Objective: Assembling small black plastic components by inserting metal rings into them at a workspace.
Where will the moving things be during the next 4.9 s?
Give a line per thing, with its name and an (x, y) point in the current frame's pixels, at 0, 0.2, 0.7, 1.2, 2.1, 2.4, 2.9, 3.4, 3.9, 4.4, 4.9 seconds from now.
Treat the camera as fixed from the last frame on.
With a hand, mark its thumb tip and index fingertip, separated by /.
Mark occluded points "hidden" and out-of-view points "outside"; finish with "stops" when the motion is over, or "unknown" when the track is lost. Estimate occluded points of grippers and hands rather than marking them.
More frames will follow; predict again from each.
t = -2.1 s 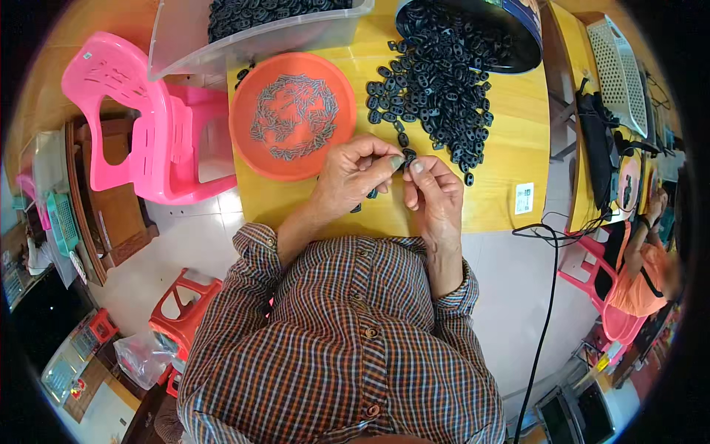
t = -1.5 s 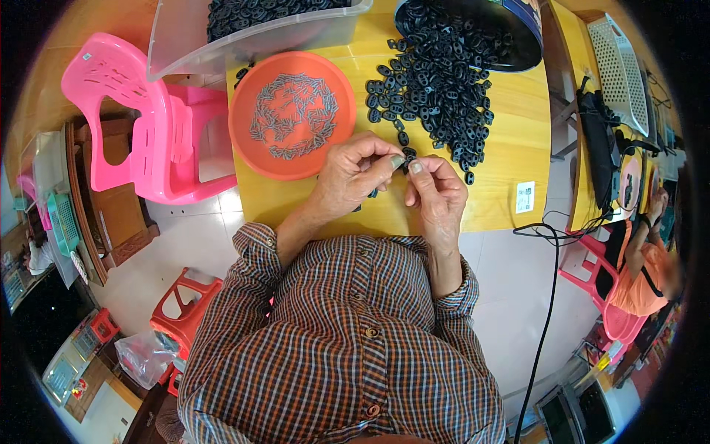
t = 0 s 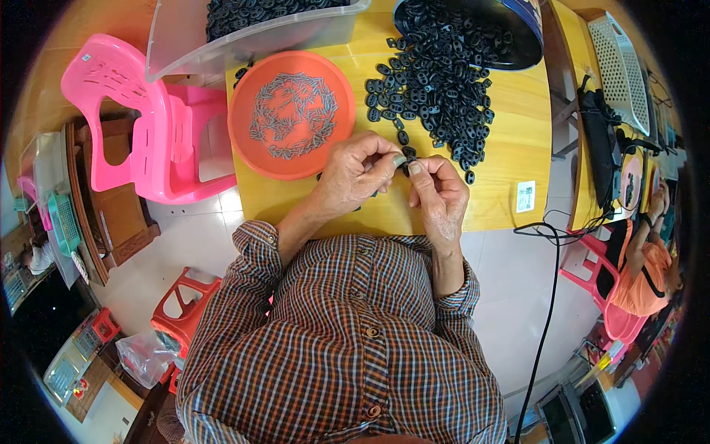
black oval plastic piece: (408, 164) (408, 164) (413, 160) (439, 172) (430, 175) (429, 174) (449, 170) (446, 171) (441, 169) (434, 169) (444, 167)
black oval plastic piece: hidden hidden hidden (399, 161) hidden hidden (401, 160) (406, 157) (416, 160) stops
small metal pin: (405, 161) (406, 160) (408, 155) (435, 169) (427, 171) (426, 172) (446, 168) (444, 169) hidden hidden hidden
left hand: (397, 158)/(396, 159) (397, 160)/(397, 161) (396, 153)/(402, 153) (396, 154)/(400, 151) (417, 168)/(416, 170) (416, 168)/(416, 170) (394, 162)/(402, 153) (403, 163)/(409, 154) (409, 168)/(421, 147) (408, 171)/(415, 149) (405, 170)/(411, 152)
right hand: (416, 166)/(413, 170) (415, 167)/(413, 171) (422, 165)/(418, 168) (447, 175)/(442, 180) (436, 179)/(431, 183) (434, 179)/(429, 185) (455, 174)/(449, 184) (453, 174)/(447, 180) (449, 174)/(442, 180) (441, 175)/(435, 180) (450, 173)/(445, 175)

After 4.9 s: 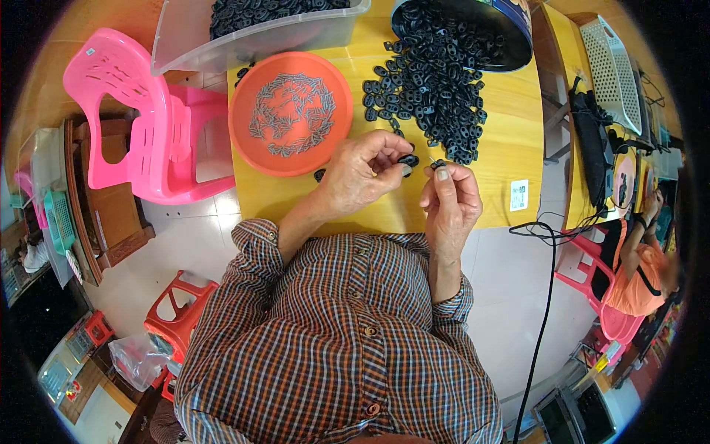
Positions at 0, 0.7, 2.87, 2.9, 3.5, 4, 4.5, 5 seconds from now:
black oval plastic piece: (438, 164) (430, 167) (422, 168) (422, 168) (419, 170) (414, 178) (409, 184) (409, 183)
black oval plastic piece: (408, 161) (410, 162) (413, 163) (413, 163) (412, 166) (409, 175) (405, 182) (405, 181)
left hand: (400, 168)/(406, 150) (405, 168)/(412, 154) (406, 173)/(418, 154) (406, 174)/(419, 154) (409, 179)/(417, 159) (404, 185)/(416, 166) (400, 190)/(414, 174) (401, 193)/(408, 177)
right hand: (445, 170)/(440, 172) (436, 173)/(432, 169) (427, 174)/(425, 178) (427, 174)/(424, 178) (426, 174)/(424, 178) (422, 180)/(418, 177) (417, 185)/(415, 187) (418, 185)/(415, 186)

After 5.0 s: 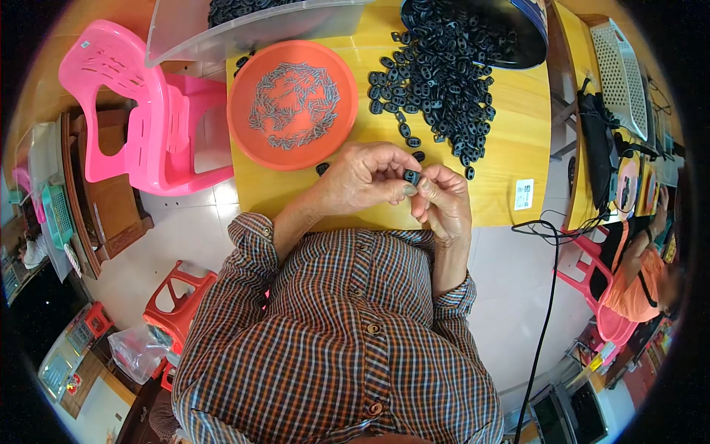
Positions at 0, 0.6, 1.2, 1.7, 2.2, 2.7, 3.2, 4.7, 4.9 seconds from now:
black oval plastic piece: (414, 179) (356, 180) hidden hidden hidden hidden hidden hidden hidden
black oval plastic piece: (410, 176) (356, 180) hidden hidden hidden hidden hidden hidden hidden
left hand: (406, 189)/(413, 172) (352, 191)/(356, 175) (326, 166)/(325, 156) (307, 132)/(304, 126) (311, 129)/(311, 119) (310, 133)/(310, 122) (310, 125)/(306, 121) (378, 193)/(384, 190) (375, 190)/(380, 185)
right hand: (423, 181)/(420, 181) (421, 177)/(425, 176) (418, 169)/(423, 163) (419, 167)/(423, 164) (421, 168)/(425, 166) (420, 167)/(424, 165) (419, 169)/(423, 165) (402, 191)/(407, 188) (425, 174)/(428, 173)

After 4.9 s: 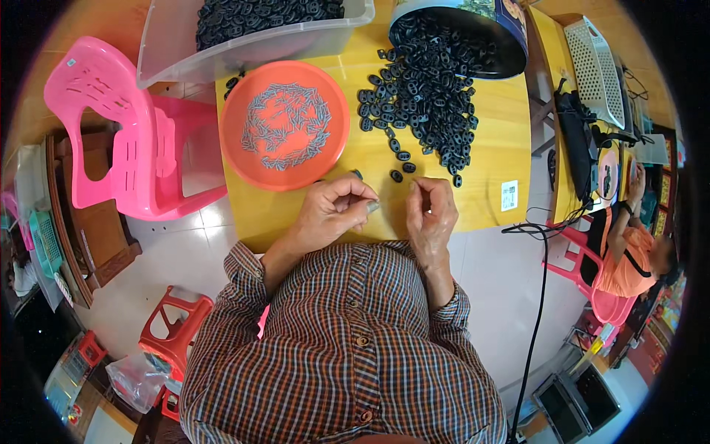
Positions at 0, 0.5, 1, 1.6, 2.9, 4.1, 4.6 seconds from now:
black oval plastic piece: (389, 133) (389, 133) (389, 133) (389, 133) (406, 153) (392, 176) (396, 183)
small metal pins: (377, 202) (382, 198) (383, 197) hidden hidden (393, 170) (395, 172)
left hand: (370, 205)/(374, 200) (372, 200)/(376, 199) (372, 200)/(377, 199) (370, 199)/(374, 196) (368, 184)/(371, 182) (384, 170)/(386, 164) (388, 173)/(391, 166)
right hand: (416, 186)/(419, 185) (392, 198)/(393, 190) (389, 201)/(393, 195) (419, 179)/(423, 173) (416, 153)/(406, 154) (403, 176)/(392, 184) (405, 183)/(396, 187)

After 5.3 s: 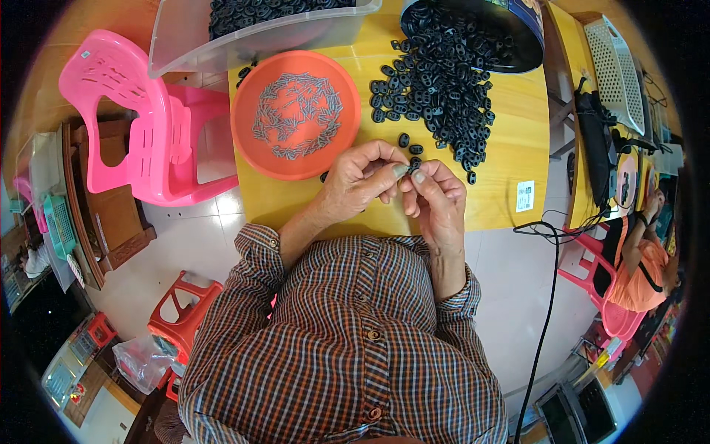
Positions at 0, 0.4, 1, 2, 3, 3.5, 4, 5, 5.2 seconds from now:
black oval plastic piece: (413, 170) (412, 169) (410, 170) (408, 174) (408, 173) (411, 171) (412, 168) (450, 176) (449, 175)
left hand: (399, 169)/(404, 165) (397, 169)/(403, 166) (396, 167)/(400, 165) (395, 171)/(398, 171) (397, 167)/(397, 171) (399, 168)/(400, 168) (400, 165)/(401, 165) (395, 162)/(394, 153) (402, 171)/(403, 163)
right hand: (421, 172)/(415, 175) (419, 174)/(414, 176) (414, 178)/(414, 177) (412, 182)/(411, 183) (412, 180)/(413, 185) (415, 179)/(412, 181) (418, 174)/(413, 178) (455, 179)/(451, 186) (455, 178)/(450, 184)

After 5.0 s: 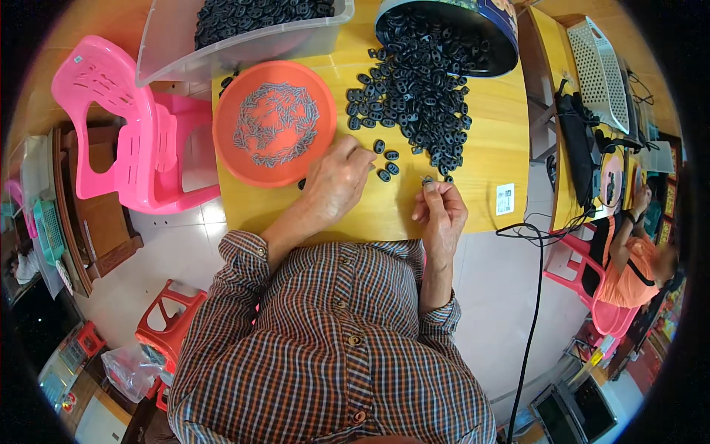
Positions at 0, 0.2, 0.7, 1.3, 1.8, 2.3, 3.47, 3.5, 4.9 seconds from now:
black oval plastic piece: (427, 181) (426, 180) (424, 184) (421, 185) (410, 182) (409, 177) (409, 163) (407, 165) (395, 171)
left hand: (371, 168)/(370, 160) (378, 177)/(379, 169) (382, 182)/(383, 168) (388, 181)/(394, 161) (383, 183)/(387, 161) (373, 164)/(385, 161) (382, 177)/(388, 153) stops
right hand: (432, 183)/(428, 190) (432, 183)/(427, 189) (429, 187)/(424, 192) (426, 188)/(420, 191) (416, 186)/(411, 189) (412, 181)/(409, 183) (415, 169)/(408, 170) (413, 170)/(407, 171) (399, 178)/(398, 181)

